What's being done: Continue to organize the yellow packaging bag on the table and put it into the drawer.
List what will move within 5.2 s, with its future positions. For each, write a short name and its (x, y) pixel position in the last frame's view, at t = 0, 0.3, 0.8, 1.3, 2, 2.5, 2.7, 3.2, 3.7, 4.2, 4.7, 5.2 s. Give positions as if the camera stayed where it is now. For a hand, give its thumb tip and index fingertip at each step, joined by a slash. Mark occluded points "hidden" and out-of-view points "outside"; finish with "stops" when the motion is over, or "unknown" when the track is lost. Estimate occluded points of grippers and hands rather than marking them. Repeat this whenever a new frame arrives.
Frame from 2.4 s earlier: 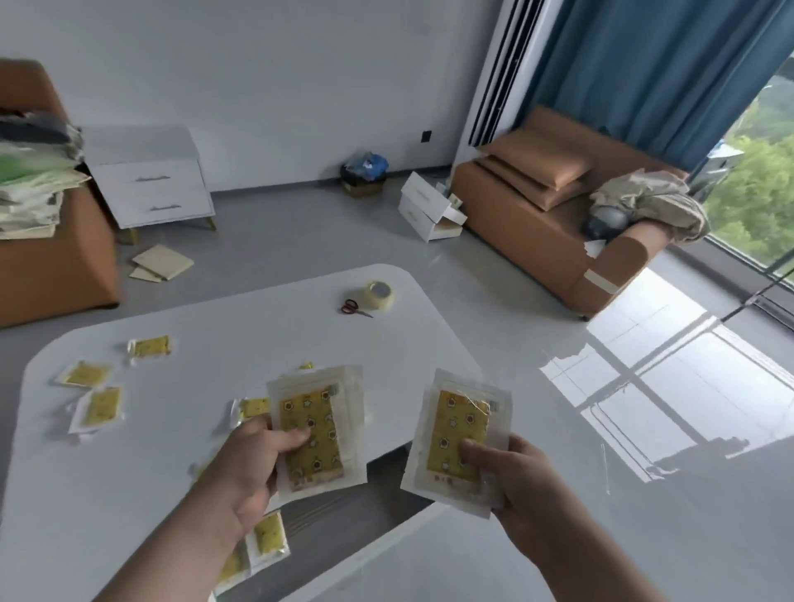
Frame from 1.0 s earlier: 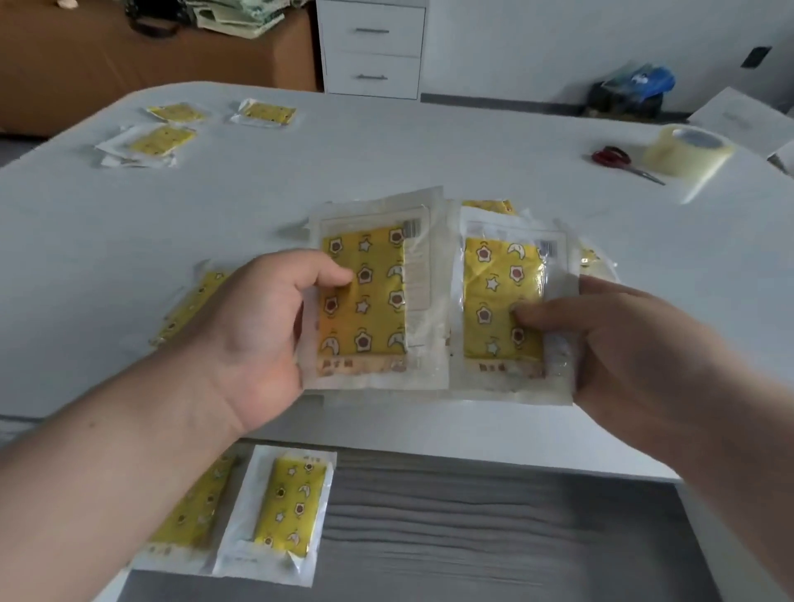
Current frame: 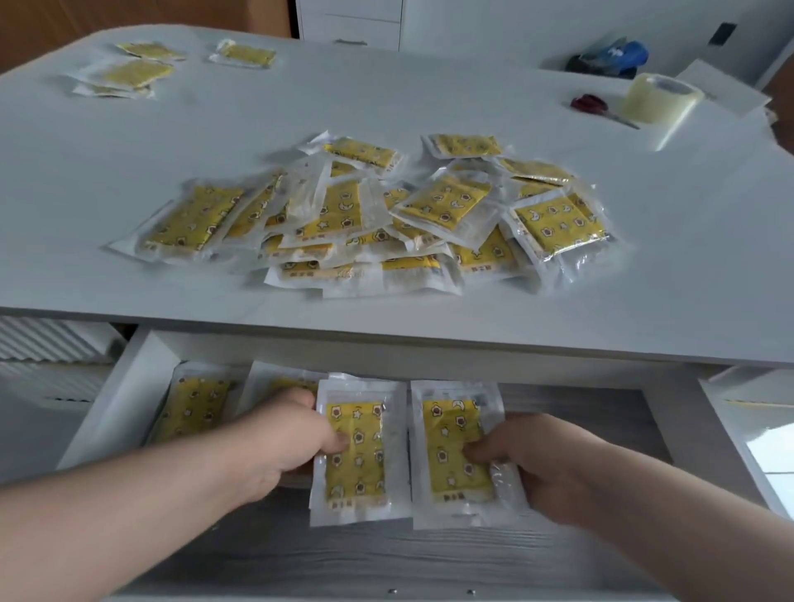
stack of yellow packets: (359, 451) (363, 435) (360, 442) (365, 444) (366, 433) (367, 432) (366, 432) (366, 432) (366, 432) (361, 422) stops
stack of yellow packets: (458, 451) (448, 434) (452, 434) (447, 436) (443, 434) (443, 433) (443, 432) (439, 432) (439, 431) (447, 423) stops
left hand: (350, 444)/(345, 423) (359, 428)/(352, 412) (365, 410)/(336, 376) (363, 491)/(397, 411) (368, 485)/(395, 402) (368, 479)/(379, 403) (346, 480)/(357, 428) (345, 484)/(356, 433) (347, 481)/(353, 438) (332, 430)/(348, 423) (275, 369)/(305, 350) unknown
right hand: (467, 471)/(453, 451) (451, 448)/(449, 427) (471, 423)/(504, 443) (448, 513)/(443, 421) (441, 502)/(444, 421) (435, 484)/(439, 409) (448, 454)/(448, 420) (445, 453)/(440, 428) (446, 449)/(441, 428) (453, 425)/(433, 420) (461, 419)/(434, 405) unknown

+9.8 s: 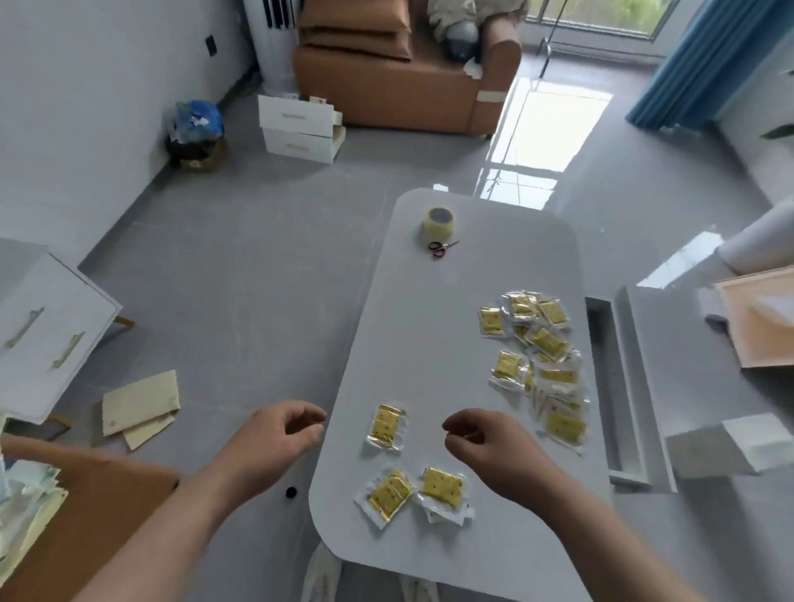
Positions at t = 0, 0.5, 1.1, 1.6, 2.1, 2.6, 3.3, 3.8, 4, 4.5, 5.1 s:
yellow packet: (388, 495) (388, 495) (394, 494) (394, 496) (389, 474) (390, 429) (386, 445) (376, 435) (366, 417) (361, 432) outside
yellow packet: (387, 427) (387, 427) (387, 427) (387, 427) (387, 427) (394, 421) (388, 439) (377, 428) (368, 409) (364, 417) outside
pair of yellow packets: (443, 489) (443, 489) (439, 489) (448, 484) (453, 498) (443, 503) (454, 509) (454, 466) (452, 459) (507, 490) outside
left hand: (323, 429)/(330, 420) (369, 462)/(374, 457) (398, 492)/(384, 463) (392, 493)/(383, 476) (394, 473)/(390, 466) (396, 425)/(385, 420) (392, 443)/(388, 431) (390, 436)/(385, 418) (375, 417)/(384, 405) (354, 464)/(387, 413) outside
right hand: (448, 436)/(440, 425) (445, 493)/(438, 477) (434, 487)/(438, 460) (451, 480)/(457, 472) (463, 501)/(463, 498) (445, 499)/(439, 490) (454, 504)/(455, 504) (453, 457)/(451, 447) (446, 449)/(447, 441) (504, 480)/(502, 463) outside

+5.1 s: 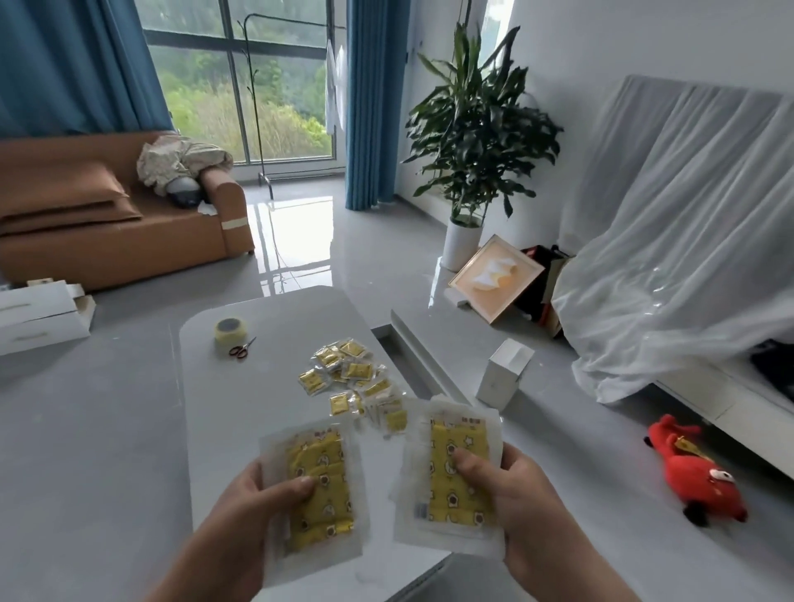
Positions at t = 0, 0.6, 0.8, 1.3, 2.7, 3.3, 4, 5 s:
yellow packet: (318, 494) outside outside (654, 448) (622, 256) (571, 219) (548, 204) (444, 240)
yellow packet: (318, 484) outside outside (640, 442) (614, 257) (564, 221) (541, 207) (438, 246)
pair of yellow packets: (455, 473) outside outside outside (715, 253) (622, 210) (563, 192) (440, 209)
left hand: (329, 524)/(326, 469) outside outside/(692, 599) (658, 449)/(650, 436) (624, 253)/(617, 254) (574, 214)/(563, 219) (549, 200)/(541, 202) (445, 238)/(437, 241)
right hand: (450, 467)/(447, 452) outside outside outside (716, 247)/(703, 252) (620, 206)/(615, 207) (563, 187)/(555, 194) (439, 208)/(437, 211)

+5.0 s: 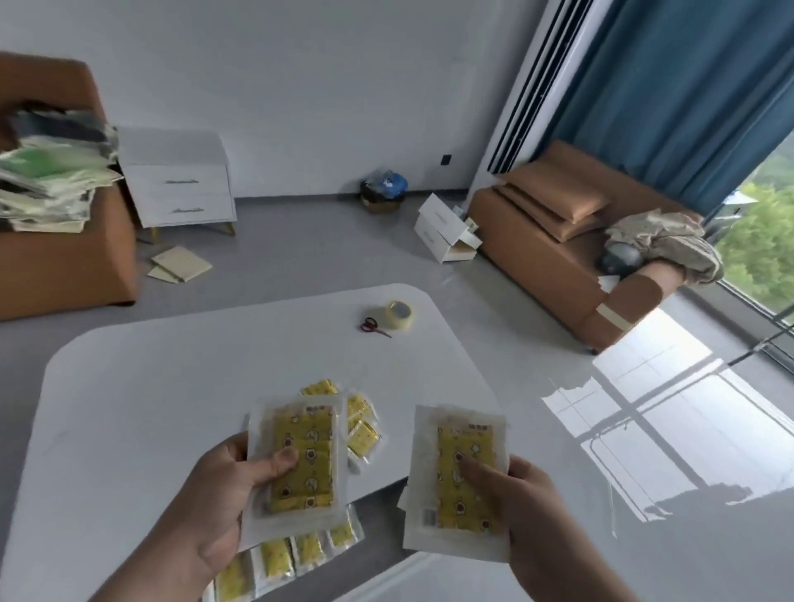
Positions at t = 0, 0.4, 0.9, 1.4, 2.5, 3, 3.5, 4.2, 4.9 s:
yellow packet: (301, 462) (261, 450) (297, 452) (306, 461) (313, 498) (346, 563) (365, 514) stops
yellow packet: (301, 454) (260, 445) (297, 450) (305, 460) (312, 497) (345, 562) (365, 513) (363, 515) (366, 519)
pair of yellow packets: (463, 479) (389, 425) (364, 440) (345, 454) (363, 485) (389, 532) (393, 505) (393, 505) (392, 512)
left hand: (298, 460)/(304, 442) (259, 446)/(257, 436) (296, 451)/(292, 442) (306, 464)/(302, 447) (312, 501)/(311, 481) (349, 566)/(342, 547) (366, 514)/(352, 505) (361, 507)/(339, 493) (372, 539)/(371, 502)
right hand: (457, 472)/(453, 472) (383, 421)/(380, 422) (365, 437)/(358, 436) (345, 448)/(340, 441) (364, 477)/(359, 470) (390, 524)/(383, 522) (391, 505)/(391, 498) (392, 499)/(395, 494) (400, 532)/(379, 499)

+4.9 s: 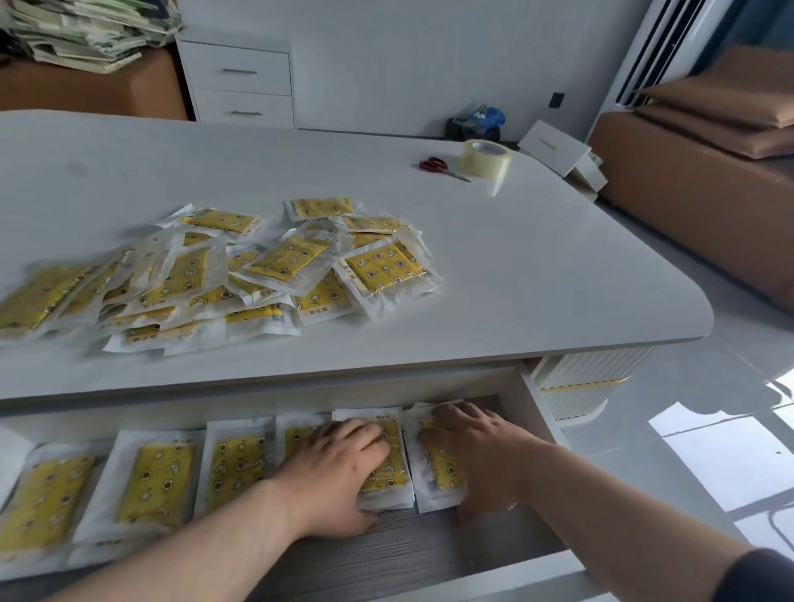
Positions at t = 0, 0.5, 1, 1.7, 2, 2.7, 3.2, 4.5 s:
yellow packet: (378, 456) (379, 454) (379, 454) (380, 452) (379, 454) (382, 455) (355, 480) hidden
yellow packet: (378, 456) (379, 456) (379, 456) (380, 455) (379, 456) (382, 457) (355, 480) hidden
left hand: (387, 502)/(398, 424) (384, 494)/(395, 419) (385, 492)/(393, 416) (393, 496)/(394, 416) (395, 497)/(392, 415) (387, 473)/(384, 420) (339, 475)/(330, 475) (78, 281)/(8, 274)
right hand: (457, 510)/(416, 427) (450, 478)/(419, 415) (449, 492)/(417, 419) (450, 496)/(427, 414) (455, 494)/(420, 409) (440, 460)/(430, 406) (395, 405)/(388, 387) (256, 262)/(268, 260)

